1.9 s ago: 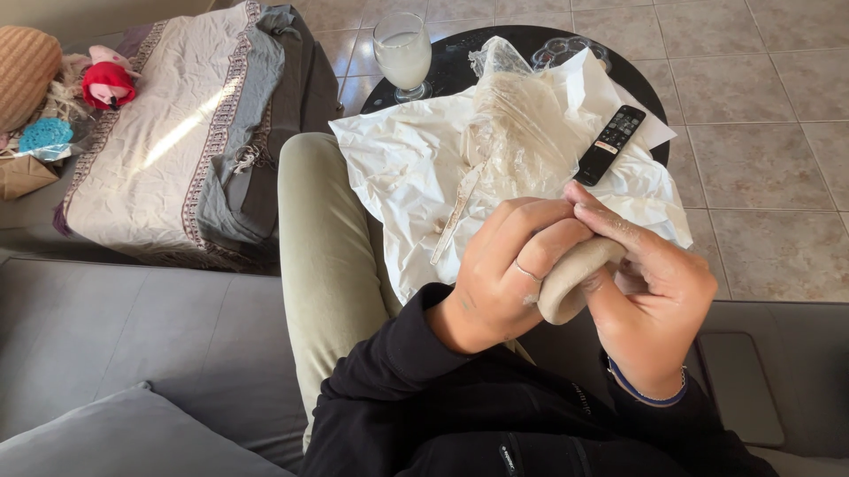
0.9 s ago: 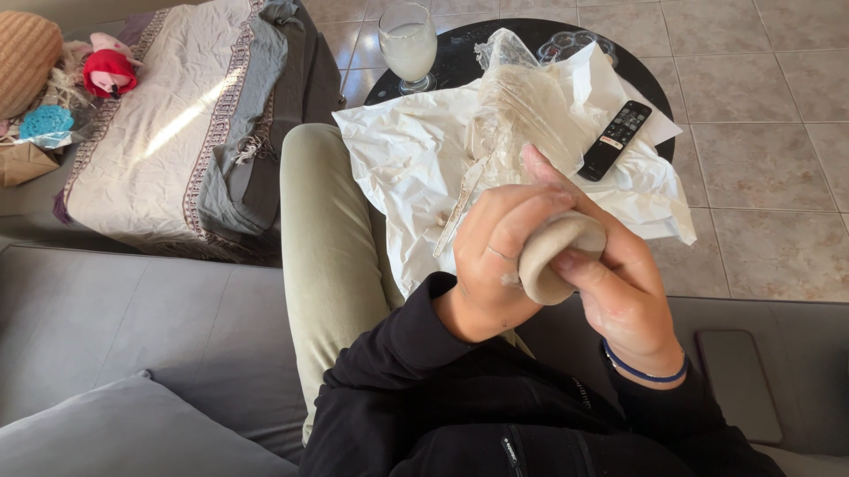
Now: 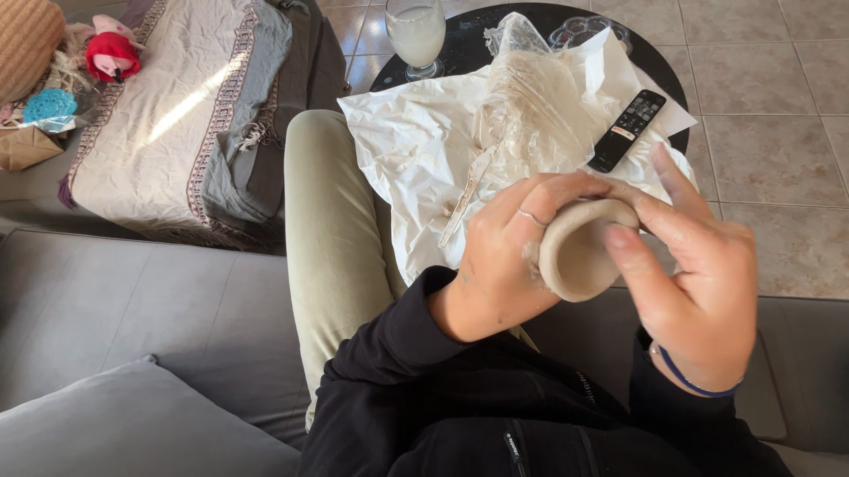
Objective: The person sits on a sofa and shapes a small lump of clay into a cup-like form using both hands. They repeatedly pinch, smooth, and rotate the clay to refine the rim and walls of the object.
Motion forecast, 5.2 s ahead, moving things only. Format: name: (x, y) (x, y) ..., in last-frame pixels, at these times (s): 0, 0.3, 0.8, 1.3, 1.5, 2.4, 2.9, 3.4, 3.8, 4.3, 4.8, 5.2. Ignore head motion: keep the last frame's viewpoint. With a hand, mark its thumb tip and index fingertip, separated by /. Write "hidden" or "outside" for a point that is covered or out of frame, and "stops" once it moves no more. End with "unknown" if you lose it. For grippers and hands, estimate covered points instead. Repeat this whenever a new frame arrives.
small beige clay cup: (586, 248) (591, 254) (601, 250) (557, 261) (558, 270) (550, 235) (543, 223) (566, 226) (566, 212) (558, 217) (555, 224) (557, 252)
left hand: (620, 241)/(595, 187) (609, 277)/(548, 137) (614, 253)/(583, 155) (601, 240)/(539, 203) (596, 251)/(546, 217) (595, 246)/(558, 189) (558, 204)/(527, 163) (567, 214)/(562, 167) (551, 199)/(564, 137) (580, 229)/(554, 167) (583, 249)/(558, 176) (596, 258)/(565, 196)
right hand: (609, 229)/(612, 187) (588, 257)/(611, 160) (599, 213)/(603, 183) (569, 228)/(599, 199) (572, 238)/(600, 215) (618, 307)/(573, 223) (581, 353)/(544, 250) (529, 268)/(558, 248) (549, 251)/(567, 233) (577, 305)/(544, 212) (693, 302)/(601, 249) (550, 302)/(559, 279)

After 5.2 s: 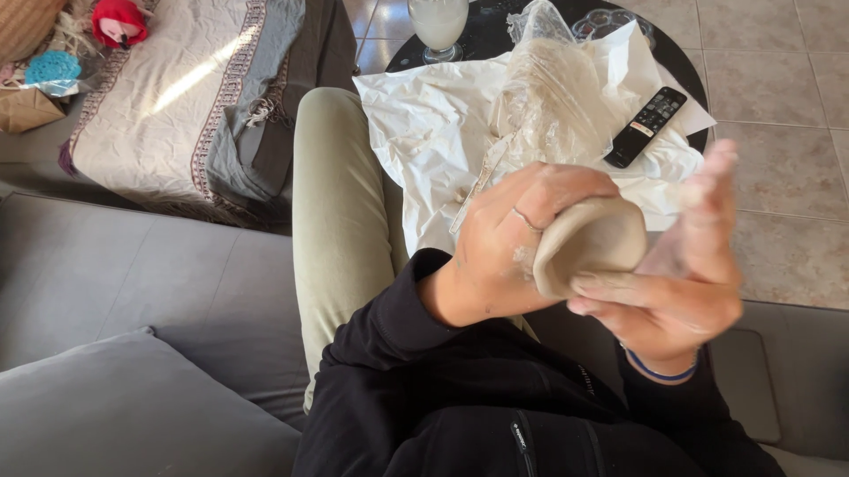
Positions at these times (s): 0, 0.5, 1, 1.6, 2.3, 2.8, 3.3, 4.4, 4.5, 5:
small beige clay cup: (589, 246) (590, 304) (602, 298) (613, 309) (614, 251) (567, 236) (573, 253) (574, 235) stops
left hand: (628, 256)/(604, 188) (597, 354)/(629, 268) (575, 346)/(638, 272) (590, 336)/(636, 256) (630, 249)/(622, 173) (594, 221)/(559, 171) (610, 248)/(572, 185) (590, 211)/(565, 176) (599, 219)/(566, 174) (612, 230)/(576, 174)
right hand: (574, 298)/(585, 275) (622, 354)/(629, 338) (668, 350)/(681, 307) (599, 294)/(600, 258) (638, 218)/(661, 212) (681, 283)/(651, 227) (603, 345)/(543, 260) (527, 286)/(558, 252) (549, 288)/(567, 258) (647, 288)/(583, 212)

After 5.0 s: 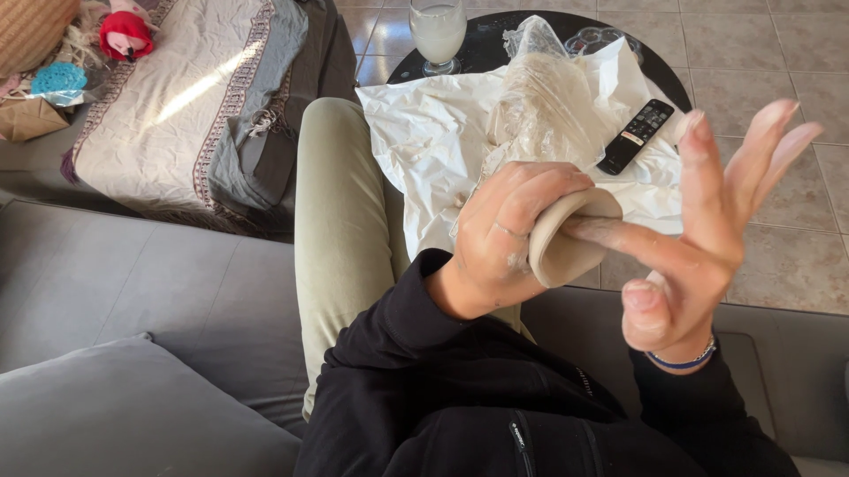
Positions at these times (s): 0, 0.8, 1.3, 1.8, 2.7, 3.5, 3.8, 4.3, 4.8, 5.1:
small beige clay cup: (573, 236) (586, 201) (577, 195) (572, 213) (598, 232) (586, 242) (584, 245) (581, 271) (572, 244) (578, 249)
left hand: (609, 229)/(575, 171) (593, 204)/(587, 146) (581, 197)/(573, 137) (609, 217)/(567, 150) (605, 248)/(608, 173) (621, 241)/(595, 174) (622, 245)/(591, 180) (612, 249)/(589, 210) (592, 219)/(567, 199) (592, 210)/(564, 218)
right hand: (642, 281)/(581, 212) (618, 203)/(595, 180) (585, 255)/(578, 212) (666, 268)/(575, 206) (665, 269)/(604, 194) (753, 361)/(583, 226) (733, 374)/(590, 232) (702, 394)/(595, 251) (583, 363)/(549, 257) (524, 335)/(548, 277)

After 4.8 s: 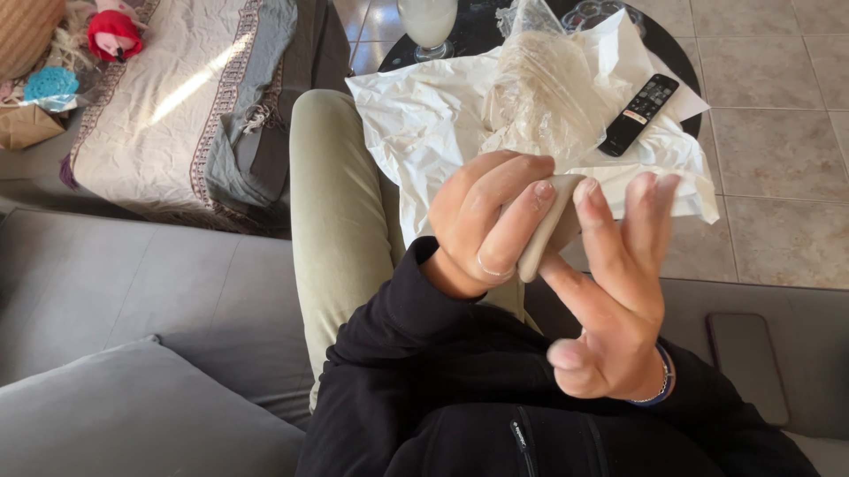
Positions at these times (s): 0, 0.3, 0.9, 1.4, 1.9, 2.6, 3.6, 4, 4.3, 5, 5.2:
small beige clay cup: (552, 227) (559, 232) (566, 224) (568, 200) (571, 208) (565, 203) (568, 202) (555, 201) (556, 238) (545, 234) (531, 200)
left hand: (572, 200)/(542, 181) (573, 191)/(540, 201) (563, 186)/(563, 194) (598, 203)/(574, 144) (601, 229)/(585, 152) (586, 196)/(564, 142) (596, 218)/(575, 147) (585, 223)/(566, 144) (598, 256)/(573, 173) (596, 213)/(533, 174) (573, 196)/(506, 135)
right hand: (567, 347)/(534, 241) (510, 322)/(533, 262) (536, 270)/(554, 253) (652, 308)/(631, 219) (588, 319)/(521, 241) (683, 329)/(566, 290) (589, 288)/(543, 203) (586, 308)/(542, 265) (654, 366)/(609, 312) (577, 307)/(552, 229) (518, 273)/(545, 188)

